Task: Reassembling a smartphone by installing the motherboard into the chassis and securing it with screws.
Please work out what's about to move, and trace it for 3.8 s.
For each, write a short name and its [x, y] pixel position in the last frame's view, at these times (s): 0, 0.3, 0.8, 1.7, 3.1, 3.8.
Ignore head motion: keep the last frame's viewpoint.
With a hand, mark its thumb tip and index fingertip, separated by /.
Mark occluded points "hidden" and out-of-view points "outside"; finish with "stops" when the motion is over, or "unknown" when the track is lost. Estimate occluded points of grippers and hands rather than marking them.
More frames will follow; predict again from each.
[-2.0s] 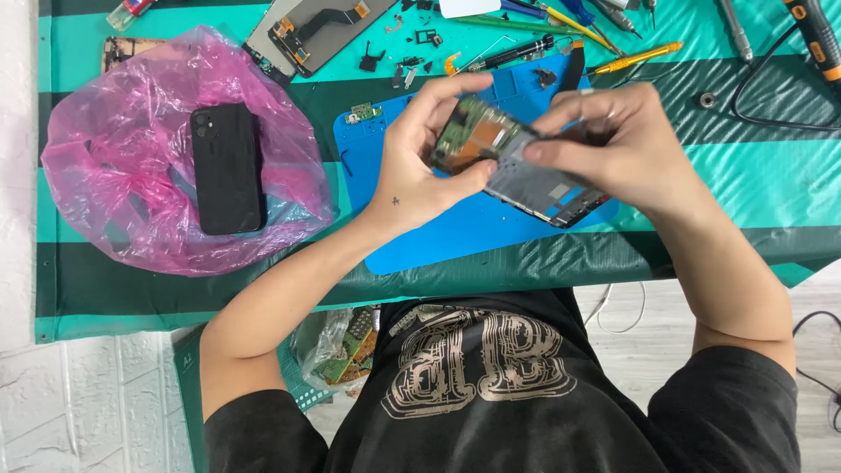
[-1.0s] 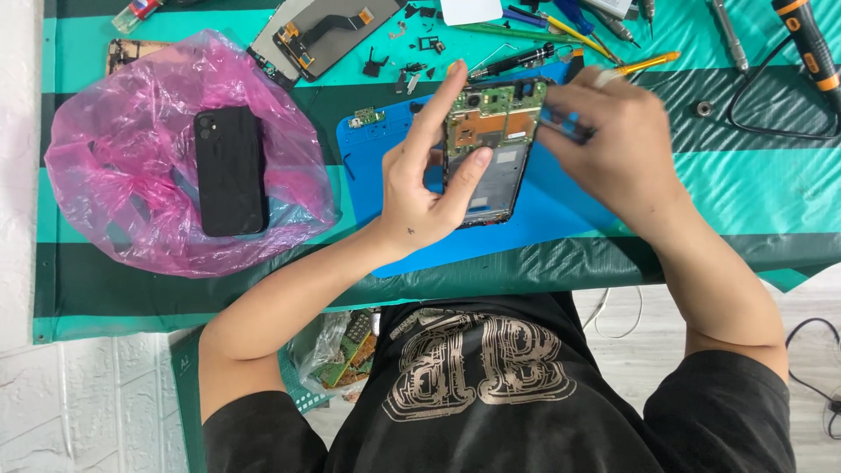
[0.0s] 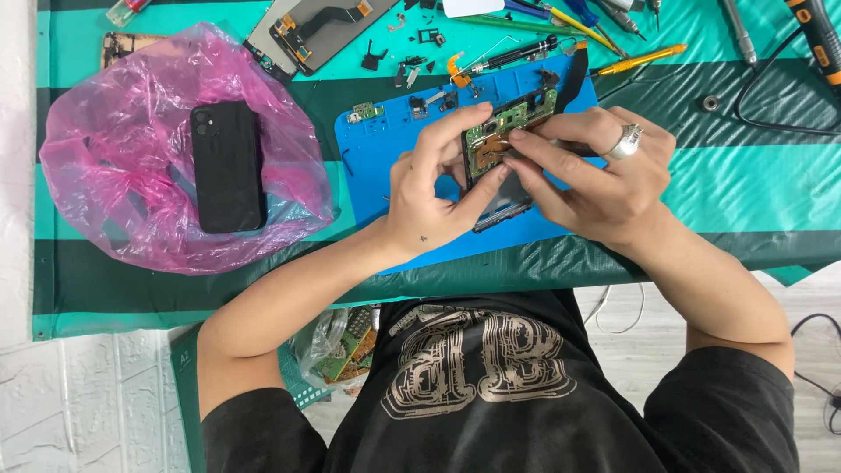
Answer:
right hand: [512, 155]/[514, 134] [517, 157]/[515, 135] [515, 156]/[511, 131] [512, 171]/[508, 135] [514, 162]/[522, 152] [517, 153]/[515, 142]

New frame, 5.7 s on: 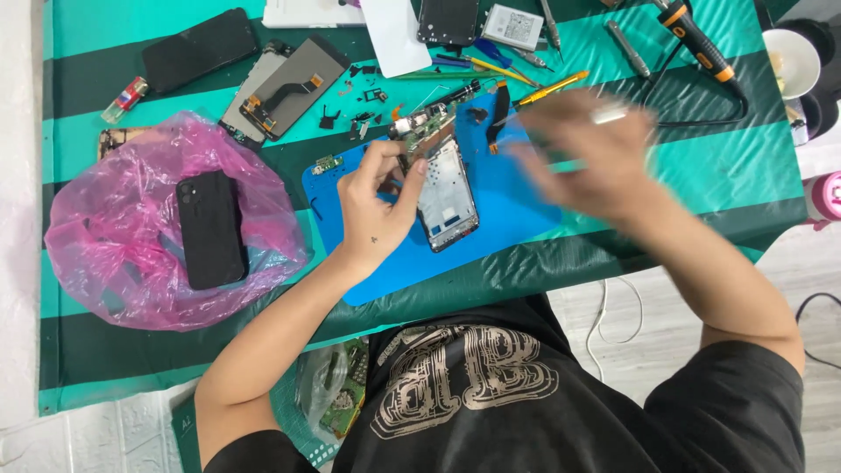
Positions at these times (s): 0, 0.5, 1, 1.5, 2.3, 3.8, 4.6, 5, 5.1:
phone chassis frame: [440, 181] [430, 179] [425, 180] [430, 188] [428, 154] [430, 150] [431, 150] [429, 143] [430, 143]
green motherboard with copper foil: [426, 133] [427, 129] [417, 138] [421, 141] [428, 153] stops
metal tweezers: [552, 118] [519, 134] [487, 149] [457, 163] [463, 167] [463, 176] stops
left hand: [423, 165]/[413, 163] [407, 145]/[394, 160] [402, 159]/[396, 170] [398, 161]/[406, 177] [412, 164]/[420, 150] [414, 169]/[417, 150] [414, 171]/[420, 152] [406, 167]/[409, 148] [409, 169]/[412, 149]
right hand: [530, 129]/[533, 121] [806, 135]/[822, 118] [753, 58]/[761, 16] [440, 164]/[435, 157] [436, 162]/[432, 159] [436, 165]/[432, 162] [437, 165]/[439, 165] stops

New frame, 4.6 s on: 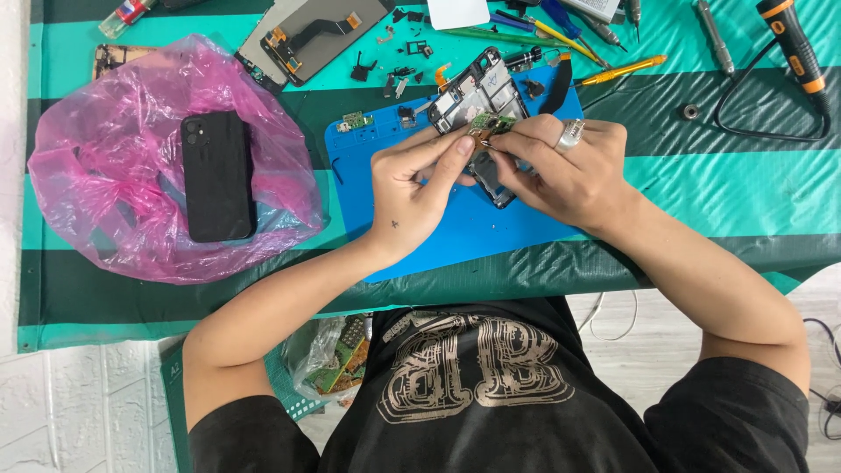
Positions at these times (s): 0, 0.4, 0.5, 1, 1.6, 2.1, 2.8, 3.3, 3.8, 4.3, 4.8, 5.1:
right hand: [495, 143]/[496, 143] [496, 147]/[495, 150] [499, 142]/[497, 143] [497, 142]/[495, 135] [504, 133]/[495, 135] [502, 141]/[492, 143] [506, 147]/[506, 150] [525, 144]/[510, 141] [520, 139]/[503, 132] [517, 143]/[501, 139] [513, 135]/[502, 139] [510, 135]/[497, 138]

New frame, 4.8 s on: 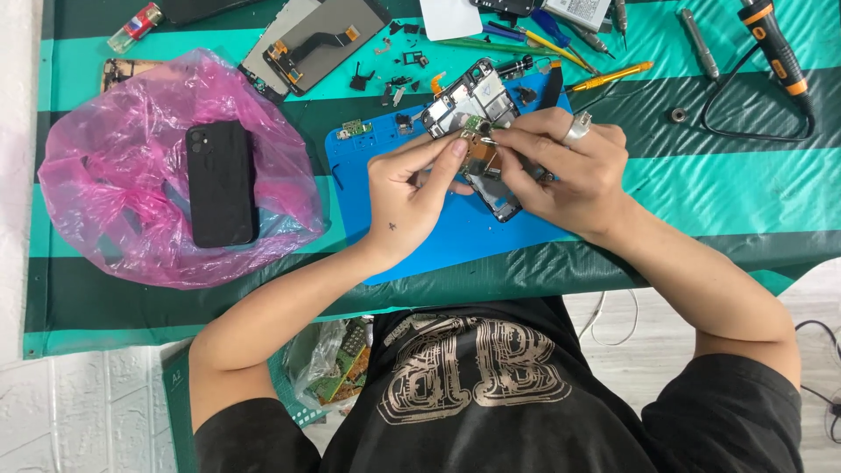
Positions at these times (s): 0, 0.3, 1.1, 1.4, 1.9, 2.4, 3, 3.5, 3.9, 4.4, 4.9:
phone chassis frame: [484, 130] [479, 125] [451, 169] [447, 173] [458, 181] stops
green motherboard with copper foil: [478, 141] [475, 137] [461, 133] [462, 147] stops
metal tweezers: [526, 158] [521, 158] [530, 135] [534, 127] [547, 155] [543, 135] [550, 123] [545, 125] [542, 123] [556, 123] [568, 101]
smartphone in black case: [221, 184] [221, 184] [221, 184] [221, 184] [221, 184] [197, 161] [101, 180] [106, 191] [134, 175] [218, 151] [229, 170]
left hand: [456, 151]/[464, 131] [454, 148]/[460, 128] [439, 116]/[451, 115] [444, 117]/[445, 96] [376, 111]/[392, 95] [234, 183]/[167, 140] [129, 199]/[105, 159] [49, 184]/[118, 119] [70, 104]/[140, 76] [276, 97]/[210, 82] [464, 152]/[439, 87]
right hand: [504, 138]/[493, 142] [502, 138]/[489, 141] [510, 126]/[509, 108] [516, 124]/[516, 101] [539, 155]/[543, 136] [534, 140]/[539, 125] [539, 127]/[543, 109] [535, 132]/[539, 113] [535, 133]/[539, 111] [538, 128]/[548, 104] [550, 101]/[547, 74]

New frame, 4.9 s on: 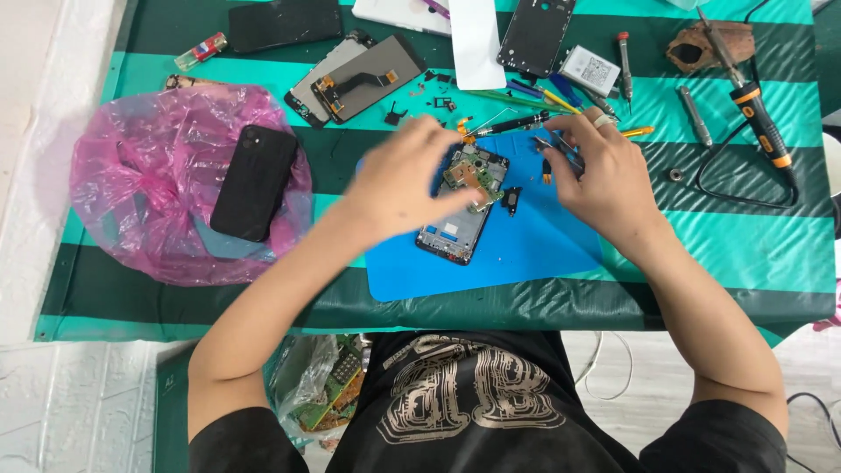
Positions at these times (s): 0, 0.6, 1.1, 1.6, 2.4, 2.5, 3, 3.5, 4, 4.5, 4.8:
green motherboard with copper foil: [472, 181] [478, 180] [487, 176] [488, 170] [486, 173] [487, 176] [484, 181] stops
metal tweezers: [565, 152] [543, 161] [567, 186] [558, 188] [532, 183] stops
left hand: [469, 189]/[451, 130] [479, 207]/[488, 128] [491, 199]/[502, 177] [489, 187]/[470, 126] [483, 182]/[486, 151] [484, 184]/[488, 154] [486, 184]/[497, 159] [485, 186]/[502, 167] [482, 186]/[506, 172] [484, 188]/[511, 175] [484, 190]/[496, 164]
right hand: [549, 151]/[547, 128] [523, 171]/[518, 147] [517, 181]/[517, 151] [511, 186]/[516, 171] [516, 177]/[511, 166] [517, 176]/[512, 167] [517, 180]/[513, 173] [519, 183]/[517, 178] stops

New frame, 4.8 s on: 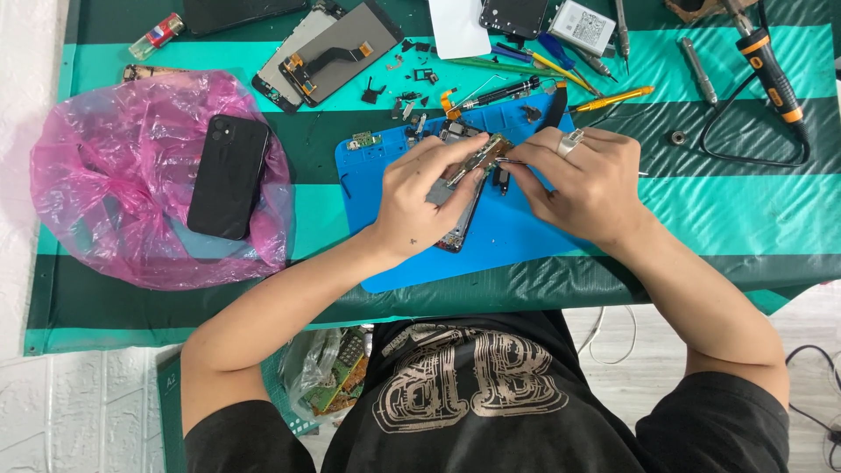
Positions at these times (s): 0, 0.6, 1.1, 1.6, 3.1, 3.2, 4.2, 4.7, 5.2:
left hand: [474, 169]/[485, 141] [474, 165]/[475, 131] [480, 176]/[480, 144] [482, 176]/[482, 151] [474, 170]/[468, 129] [475, 172]/[467, 131] [476, 175]/[473, 138] stops
right hand: [512, 158]/[512, 160] [516, 155]/[516, 156] [508, 157]/[508, 152] [508, 159]/[511, 158] [511, 150]/[506, 142] [510, 154]/[505, 143] [519, 152]/[505, 155] stops

